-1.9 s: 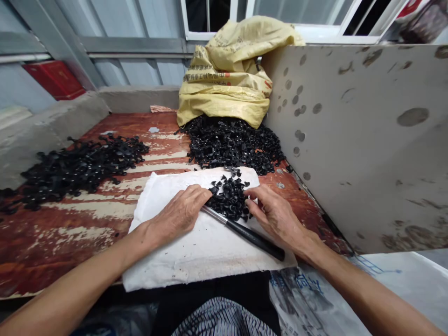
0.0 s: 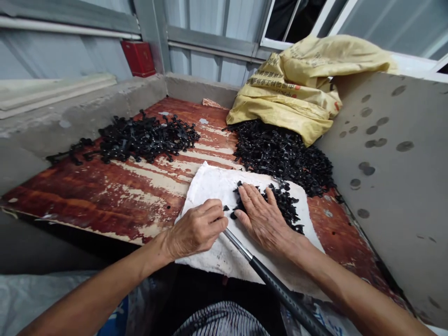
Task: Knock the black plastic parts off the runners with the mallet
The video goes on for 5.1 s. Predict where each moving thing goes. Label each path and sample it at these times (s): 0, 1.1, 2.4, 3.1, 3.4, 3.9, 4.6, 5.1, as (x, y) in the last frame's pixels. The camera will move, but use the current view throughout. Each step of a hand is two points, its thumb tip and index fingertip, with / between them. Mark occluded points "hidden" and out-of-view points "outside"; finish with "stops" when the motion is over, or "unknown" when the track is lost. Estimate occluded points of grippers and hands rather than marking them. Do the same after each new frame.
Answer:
mallet with black handle and yellow tip: (258, 267) (259, 264) (312, 220) (325, 216) (321, 217) stops
left hand: (218, 222)/(226, 228) (216, 217)/(226, 225) (220, 214)/(218, 188) (240, 232)/(242, 197) (227, 247)/(230, 208) (218, 216)/(221, 190) (222, 196)/(221, 181) (220, 189)/(219, 179)
right hand: (235, 210)/(235, 188) (247, 203)/(237, 192) (310, 198)/(307, 199) (322, 192)/(324, 195) (317, 194)/(319, 198) stops

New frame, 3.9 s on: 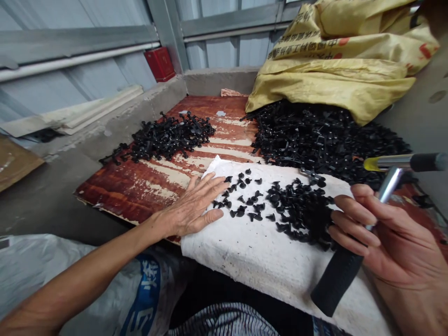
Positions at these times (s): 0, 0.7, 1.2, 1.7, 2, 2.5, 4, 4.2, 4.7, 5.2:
left hand: (222, 214)/(230, 186) (229, 193)/(232, 176) (227, 185)/(230, 174) (237, 190)/(242, 179) (244, 186)/(247, 177) (237, 182)/(242, 174) (223, 190)/(235, 183) (213, 210)/(227, 197) (214, 215)/(227, 197) (205, 220)/(218, 201)

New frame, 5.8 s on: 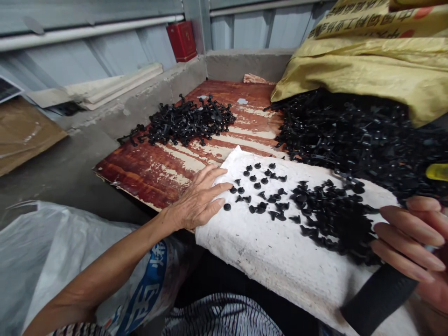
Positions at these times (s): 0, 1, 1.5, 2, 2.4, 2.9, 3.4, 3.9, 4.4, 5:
mallet with black handle and yellow tip: (419, 250) (418, 251) (423, 251) (428, 249) (435, 251) (445, 253) outside outside outside outside
left hand: (222, 203)/(234, 189) (227, 202)/(240, 194) (239, 197)/(239, 207) (243, 197)/(246, 204) (260, 194)/(258, 197) (269, 185)/(265, 193) (279, 189)/(278, 194) (282, 175)/(283, 178) (292, 174)/(289, 177) (264, 214)/(274, 207)
right hand: (420, 209)/(428, 218) (420, 206)/(433, 220) (419, 206)/(433, 222) (423, 209)/(434, 223) (429, 208)/(440, 222) (441, 211)/outside outside outside outside outside

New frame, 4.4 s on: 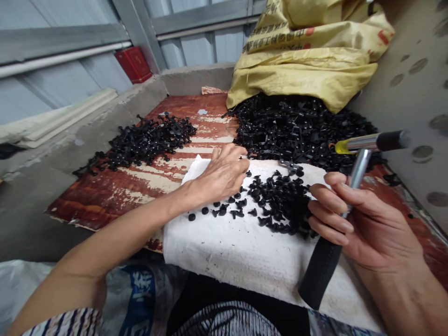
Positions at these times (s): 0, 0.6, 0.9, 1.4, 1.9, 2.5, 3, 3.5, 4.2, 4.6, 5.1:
left hand: (243, 174)/(243, 176) (223, 217)/(233, 207) (226, 225)/(235, 210) (230, 234)/(233, 210) (230, 233)/(232, 212) (227, 175)/(230, 176) (237, 174)/(236, 179) (220, 186)/(224, 194) (208, 213)/(211, 214) (214, 226)/(215, 226) (217, 221)/(224, 216)
right hand: (336, 186)/(341, 189) (339, 188)/(346, 193) (339, 187)/(342, 190) (335, 187)/(345, 192) (329, 186)/(341, 192) (328, 185)/(338, 191) (326, 186)/(339, 191) (328, 188)/(340, 191) (324, 186)/(335, 190) (322, 187)/(338, 192) (320, 188)/(336, 191)

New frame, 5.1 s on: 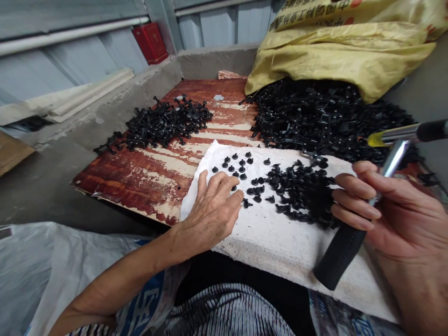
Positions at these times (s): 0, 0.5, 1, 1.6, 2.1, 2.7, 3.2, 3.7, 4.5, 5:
mallet with black handle and yellow tip: (370, 203) (374, 204) (361, 219) (410, 274) (423, 254) (429, 224) (388, 164) (363, 158) (396, 175) (404, 171)
batch of small black plastic parts: (292, 190) (293, 190) (285, 187) (303, 184) stops
left hand: (234, 203)/(240, 199) (254, 204)/(260, 197) (249, 226)/(259, 216) (268, 204)/(279, 193) (317, 153)/(306, 160) (286, 140)/(284, 150) (285, 145)/(284, 152) (285, 144)/(286, 149) (279, 138)/(276, 143) (270, 145)/(267, 147)
right hand: (359, 173)/(373, 180) (364, 173)/(377, 179) (343, 192)/(335, 189) (409, 239)/(400, 229) (421, 223)/(406, 209) (399, 187)/(400, 174) (354, 155)/(346, 158) (335, 153)/(336, 152) (389, 128)/(400, 132) (413, 118)/(408, 136)

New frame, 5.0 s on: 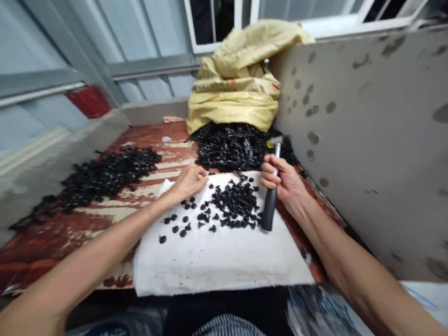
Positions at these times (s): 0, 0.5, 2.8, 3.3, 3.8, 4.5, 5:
mallet with black handle and yellow tip: (273, 179) (268, 186) hidden hidden hidden (268, 188) (267, 188)
handful of black plastic runners: hidden (225, 150) (220, 120) (221, 140) (222, 160) (228, 163) (228, 163)
left hand: (205, 177)/(205, 178) (252, 154)/(225, 129) (223, 134)/(219, 126) unknown
right hand: (265, 150)/(266, 160) (257, 162)/(248, 165) unknown

